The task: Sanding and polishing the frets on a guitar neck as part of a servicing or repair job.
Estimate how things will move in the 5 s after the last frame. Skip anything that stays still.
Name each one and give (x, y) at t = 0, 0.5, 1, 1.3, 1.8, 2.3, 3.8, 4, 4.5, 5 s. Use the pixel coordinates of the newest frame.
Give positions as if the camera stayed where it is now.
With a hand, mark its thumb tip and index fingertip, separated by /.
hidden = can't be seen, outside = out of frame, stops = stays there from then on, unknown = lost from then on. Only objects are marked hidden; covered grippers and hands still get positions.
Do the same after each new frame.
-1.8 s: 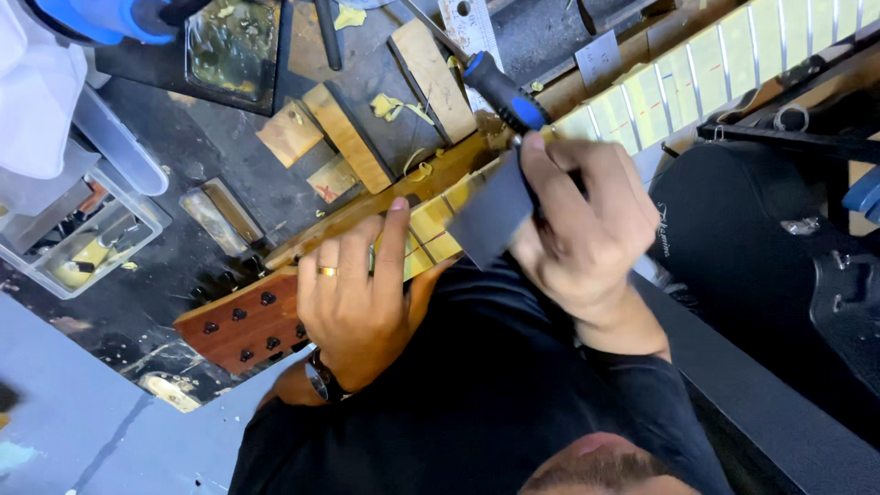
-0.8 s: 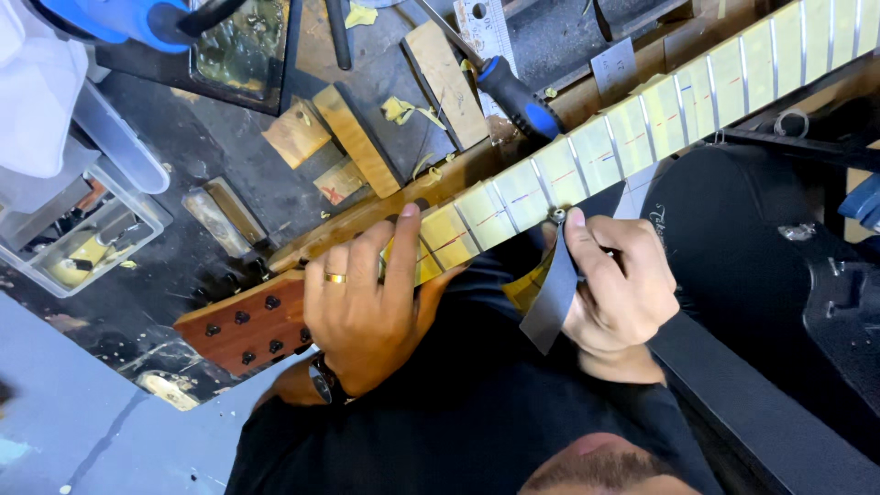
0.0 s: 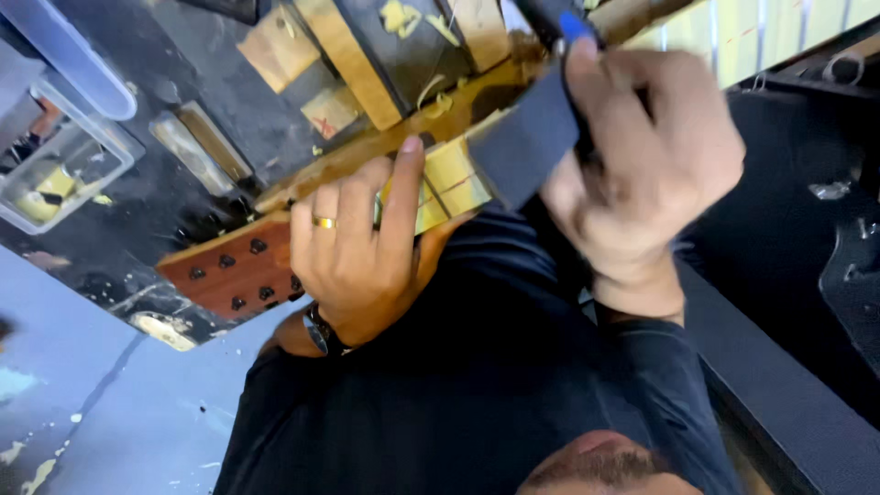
grey sandpaper strip with yellow backing: (525, 144) (572, 225) (579, 254) (590, 285) (567, 301) (563, 307) (599, 328) (595, 328) (587, 328) (595, 330)
small metal fret file: (560, 49) (589, 129) (585, 187) (580, 219) (542, 244) (529, 255) (549, 307) (541, 290) (537, 284) (542, 289)
left hand: (474, 220)/(412, 148) (476, 220)/(416, 144) (469, 228)/(415, 148) (474, 225)/(416, 149) (478, 213)/(414, 146) (478, 211)/(414, 142) (547, 325)/(550, 311) (542, 316)/(544, 297) (539, 310)/(540, 290) (546, 313)/(541, 296)
right hand: (553, 93)/(572, 78) (584, 144)/(597, 122) (571, 205)/(595, 190) (572, 215)/(586, 219) (533, 245)/(555, 243) (517, 255)/(541, 251) (560, 324)/(554, 282) (545, 313)/(553, 273) (539, 292)/(550, 272) (547, 305)/(550, 276)

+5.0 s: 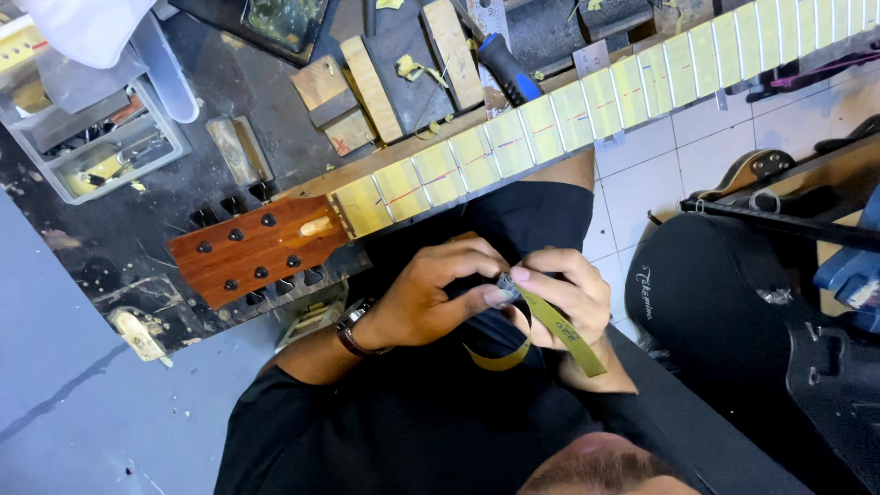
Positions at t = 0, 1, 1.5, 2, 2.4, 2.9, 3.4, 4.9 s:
grey sandpaper strip with yellow backing: (550, 320) (552, 315) (547, 313) (546, 311) (547, 326) (560, 318) (529, 317) (526, 241)
small metal fret file: (505, 283) (510, 274) (507, 276) (508, 276) (511, 316) (505, 303) hidden (507, 189)
left hand: (506, 293)/(503, 286) (510, 283)/(503, 272) (511, 286)/(500, 273) (518, 285)/(500, 276) (517, 311)/(521, 305) (515, 303)/(514, 286) (487, 291)/(494, 287) (443, 213)/(405, 155)
right hand: (510, 307)/(512, 275) (506, 291)/(526, 263) (502, 287)/(524, 264) (511, 299)/(520, 272) (514, 323)/(527, 280) (567, 319)/(530, 289) (525, 320)/(505, 280) (501, 196)/(516, 190)

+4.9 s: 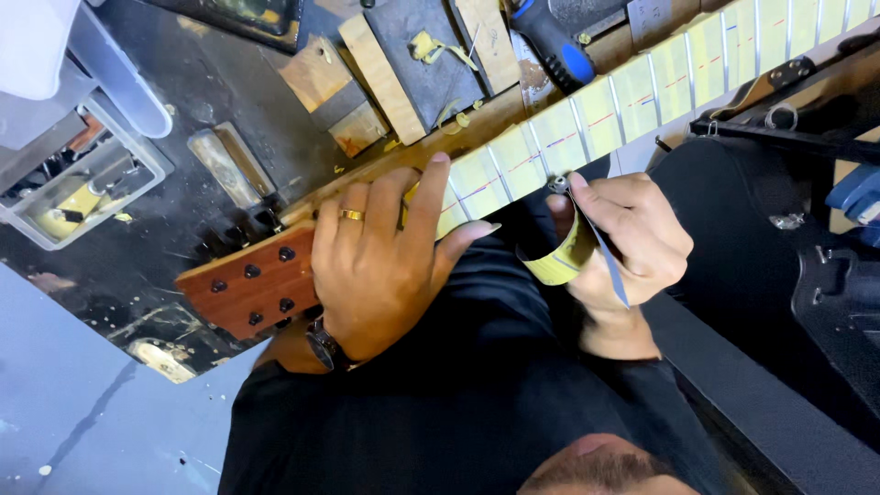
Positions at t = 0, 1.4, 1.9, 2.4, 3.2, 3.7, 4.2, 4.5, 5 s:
grey sandpaper strip with yellow backing: (584, 245) (537, 225) (519, 189) (497, 148) (548, 247) (533, 222) (506, 161) (559, 252) (554, 253)
small metal fret file: (558, 184) (554, 143) (541, 112) (530, 85) (555, 172) (548, 146) (529, 94) (561, 182) (562, 181)
left hand: (492, 227)/(439, 159) (483, 228)/(444, 159) (483, 230)/(445, 158) (479, 232)/(442, 159) (486, 228)/(443, 161) (476, 235)/(442, 160) (482, 238)/(442, 162) (491, 228)/(446, 164) (489, 232)/(445, 164)
right hand: (551, 191)/(571, 186) (539, 163)/(559, 150) (536, 142)/(550, 127) (542, 115)/(541, 107) (550, 176)/(565, 174) (539, 166)/(556, 155) (535, 131)/(543, 117) (570, 181)/(568, 186) (559, 184)/(571, 182)

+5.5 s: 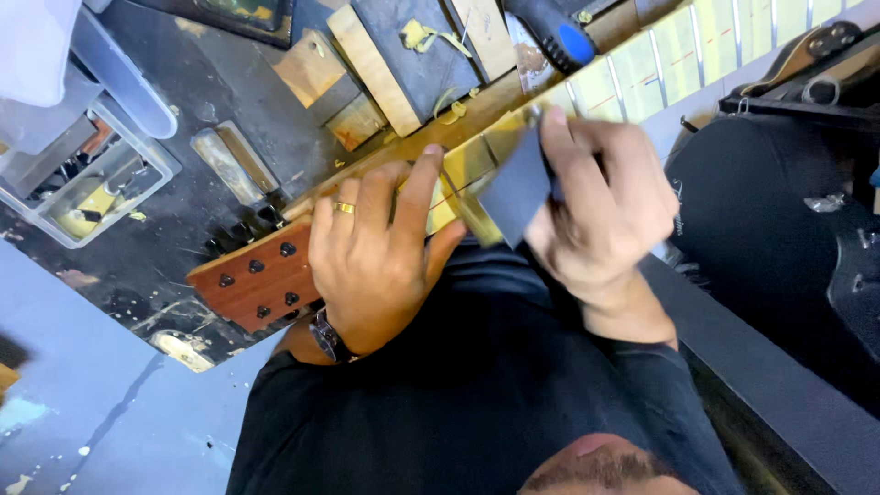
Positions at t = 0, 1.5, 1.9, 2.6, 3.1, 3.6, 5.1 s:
grey sandpaper strip with yellow backing: (514, 190) (573, 350) (594, 372) (594, 359) (573, 364) (604, 392) (571, 350)
small metal fret file: (533, 114) (515, 323) (522, 355) (527, 352) (516, 360) (556, 330) (518, 297)
left hand: (471, 224)/(434, 148) (513, 354)/(508, 312) (530, 391)/(529, 329) (538, 373)/(527, 347) (513, 387)/(515, 364) (542, 370)/(531, 354) (529, 354)/(503, 317)
right hand: (537, 150)/(547, 120) (520, 329)/(515, 310) (517, 351)/(530, 338) (544, 360)/(532, 335) (530, 359)/(519, 335) (542, 324)/(590, 317) (526, 309)/(543, 274)

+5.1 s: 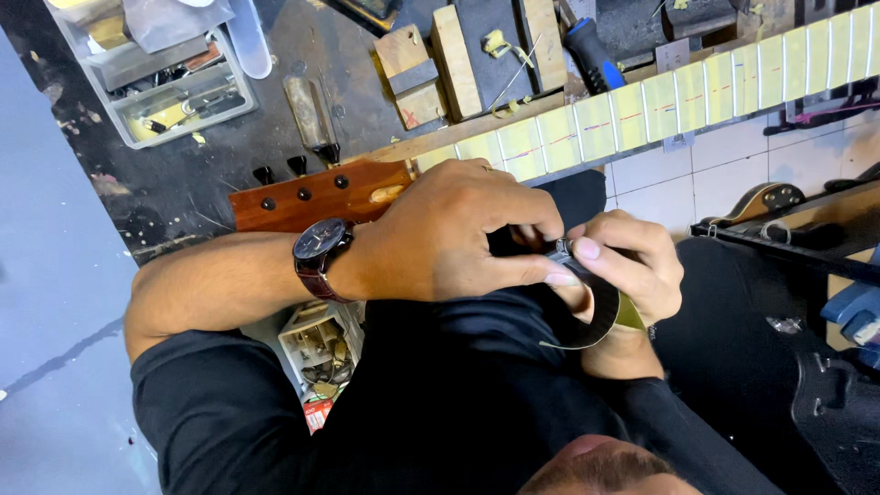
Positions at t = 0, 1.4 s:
grey sandpaper strip with yellow backing: (605, 302) (605, 325)
small metal fret file: (561, 250) (551, 309)
left hand: (576, 282)/(552, 254) (559, 330)/(552, 297)
right hand: (558, 279)/(581, 243) (560, 311)/(564, 291)

